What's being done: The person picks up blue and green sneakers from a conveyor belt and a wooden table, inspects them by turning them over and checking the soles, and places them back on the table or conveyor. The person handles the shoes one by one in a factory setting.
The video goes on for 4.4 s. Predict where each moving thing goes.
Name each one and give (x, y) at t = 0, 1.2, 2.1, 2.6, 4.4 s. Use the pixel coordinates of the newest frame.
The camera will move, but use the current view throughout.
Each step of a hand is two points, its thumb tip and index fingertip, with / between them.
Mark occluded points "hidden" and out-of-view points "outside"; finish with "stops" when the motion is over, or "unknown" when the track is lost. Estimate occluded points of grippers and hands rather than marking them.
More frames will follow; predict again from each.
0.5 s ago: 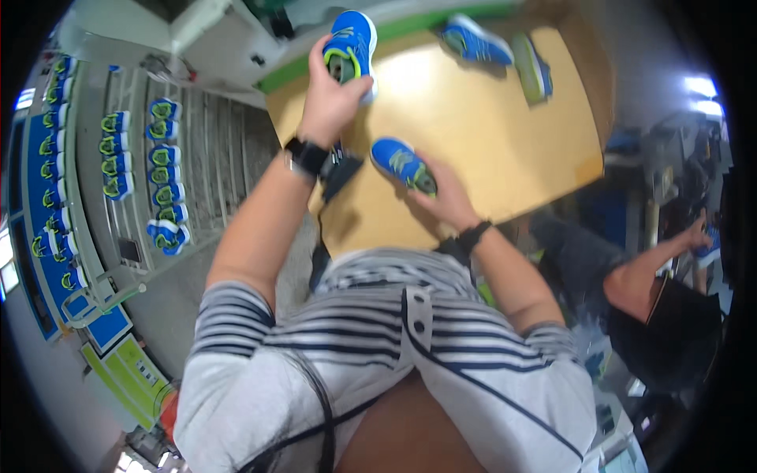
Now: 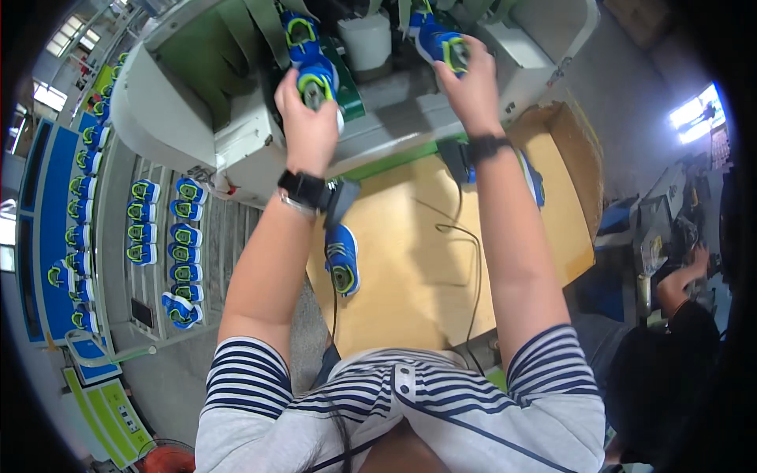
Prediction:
blue and green sneaker: (471, 173) (432, 202) (341, 294) (312, 111) hidden
blue and green sneaker: (532, 182) (458, 273) (386, 265) (475, 81) hidden
blue and green sneaker: (342, 260) (342, 260) (342, 260) (342, 260) (301, 258)
blue and green sneaker: hidden hidden (494, 179) (494, 179) (358, 257)
left hand: (326, 103)/(292, 76) (434, 209)/(420, 192) (353, 304)/(325, 262) (328, 116)/(293, 93) (322, 281)/(284, 258)
right hand: (437, 62)/(465, 36) (464, 298)/(481, 271) (392, 289)/(397, 251) (465, 103)/(496, 65) (361, 287)/(374, 241)

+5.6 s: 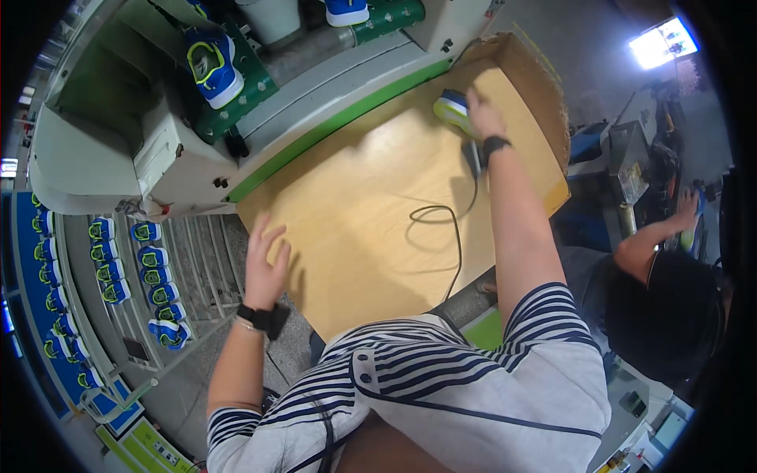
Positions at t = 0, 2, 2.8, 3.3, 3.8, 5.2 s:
blue and green sneaker: (455, 112) (333, 247) stops

